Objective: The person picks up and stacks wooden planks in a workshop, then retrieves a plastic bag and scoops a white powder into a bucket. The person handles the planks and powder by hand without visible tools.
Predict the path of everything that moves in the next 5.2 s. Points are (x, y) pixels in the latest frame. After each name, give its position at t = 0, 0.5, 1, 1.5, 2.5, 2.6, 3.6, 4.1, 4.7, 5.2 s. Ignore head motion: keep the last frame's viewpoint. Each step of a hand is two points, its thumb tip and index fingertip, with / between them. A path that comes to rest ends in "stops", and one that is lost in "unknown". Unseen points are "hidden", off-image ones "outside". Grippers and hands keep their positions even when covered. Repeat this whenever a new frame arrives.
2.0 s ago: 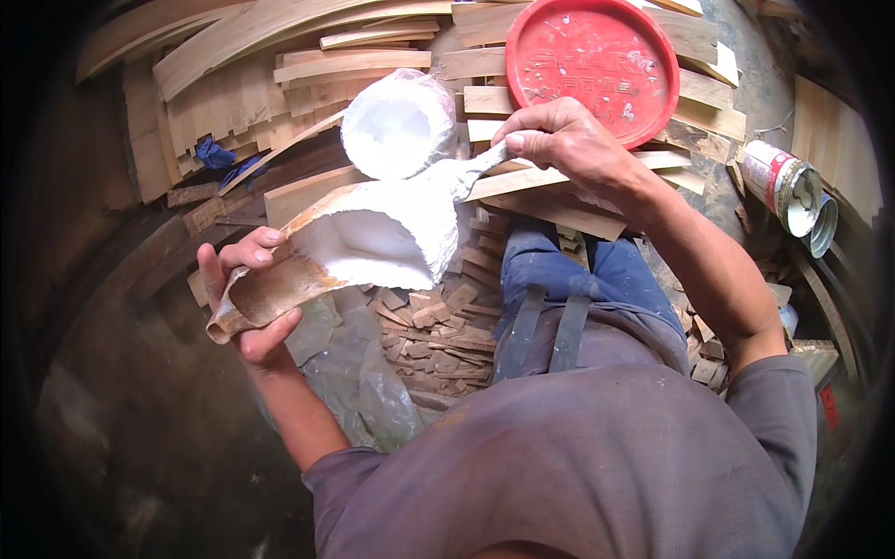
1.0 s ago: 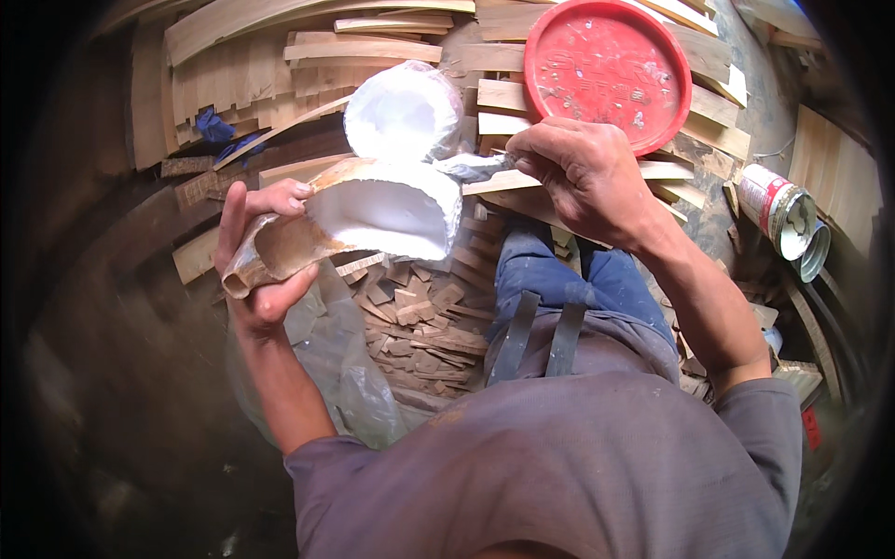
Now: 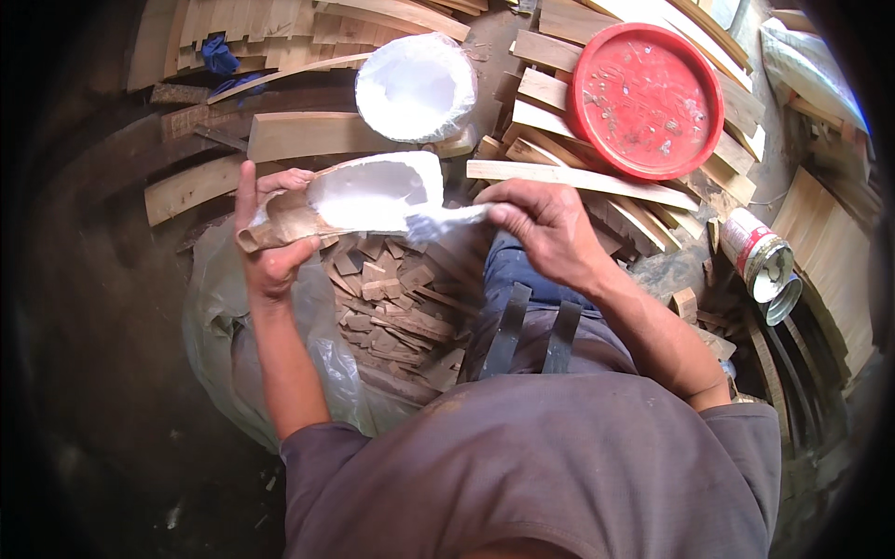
cut plastic jug scoop with white coating: (347, 198) (354, 194) (340, 210) (322, 232) (359, 157) (383, 131) (653, 122) (654, 123) (659, 125) (661, 127)
white-coated brush: (447, 219) (431, 187) (408, 191) (387, 207) (425, 148) (446, 124) hidden hidden hidden hidden
red bucket lid: (646, 101) (646, 101) (654, 106) (482, 45) (402, 87) stops
left hand: (312, 244)/(255, 153) (320, 245)/(264, 167) (313, 257)/(261, 197) (314, 274)/(273, 241) (349, 203)/(304, 160) (362, 172)/(323, 117) (610, 137)/(611, 71) (398, 140)/(382, 149) (414, 116)/(393, 109) (441, 111)/(418, 87)
right hand: (488, 216)/(483, 207) (622, 163)/(622, 152) (685, 168)/(680, 178) (563, 58)/(573, 67) (501, 93)/(499, 87) (534, 96)/(532, 89) (670, 146)/(696, 112) (671, 129)/(695, 103) (674, 132)/(700, 109) (677, 133)/(700, 110)

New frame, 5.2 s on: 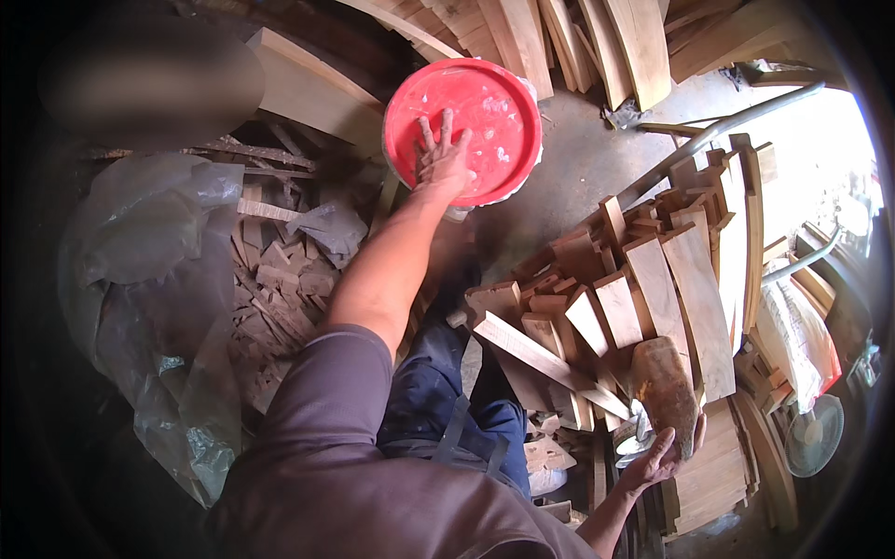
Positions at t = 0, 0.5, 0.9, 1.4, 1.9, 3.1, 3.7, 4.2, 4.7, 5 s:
cut plastic jug scoop with white coating: (666, 393) (670, 399) (682, 411) (659, 390) stops
yellow plastic bottle: hidden (444, 208) (450, 215) (393, 290) outside (623, 555) (596, 517) (608, 513) (636, 492) (650, 478)
left hand: (471, 179)/(467, 130) (398, 200)/(397, 192) (434, 220)/(448, 204) (379, 315)/(390, 288) outside (613, 537)/(638, 535) (605, 495)/(605, 486) (522, 436)/(510, 428) (392, 408)/(398, 404) (369, 407)/(376, 400)
right hand: (677, 431)/(703, 417) (667, 444)/(707, 439) (665, 471)/(685, 462) (560, 472)/(573, 459) outside (612, 543)/(624, 550) (582, 507)/(599, 513) (610, 501)/(628, 500) (653, 479)/(669, 465) (666, 459)/(683, 441)

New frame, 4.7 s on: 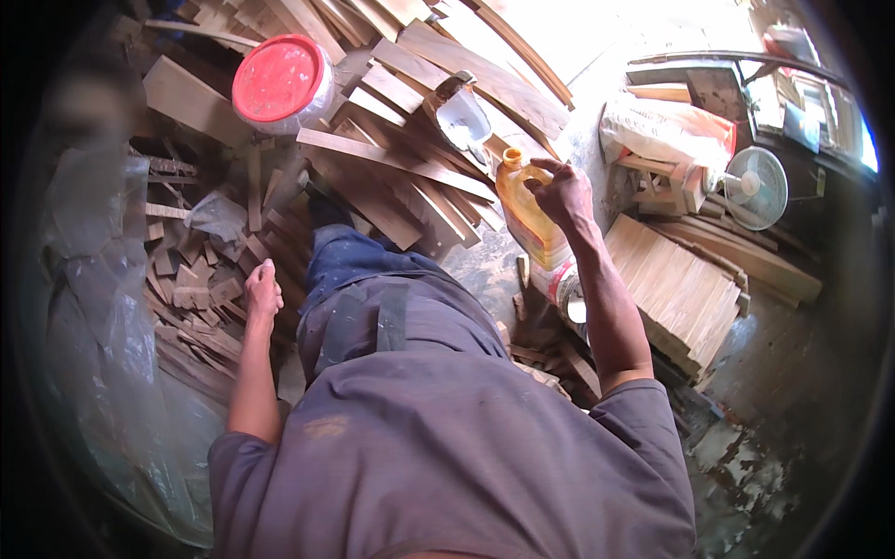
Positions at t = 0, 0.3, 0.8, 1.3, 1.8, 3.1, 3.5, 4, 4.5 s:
yellow plastic bottle: (530, 210) (537, 197) (538, 186) (538, 182) (534, 172) (536, 170) (526, 171) (523, 170) (517, 174)
small bottle cap: hidden hidden hidden hidden hidden hidden (300, 209) (381, 168) (479, 128)
left hand: (268, 259)/(278, 267) (255, 280)/(265, 286) (258, 291)/(269, 297) (259, 282)/(271, 291) (257, 276)/(267, 281) (262, 271)/(271, 270) (302, 204)/(302, 195) (387, 160)/(393, 164) (496, 138)/(475, 116)
right hand: (530, 182)/(533, 163) (526, 161)/(530, 144) (520, 146)/(522, 130) (518, 144)/(520, 127) (522, 138)/(524, 119) (531, 134)/(532, 113) (531, 144)/(536, 122) (535, 161)/(541, 135) (526, 182)/(534, 149)

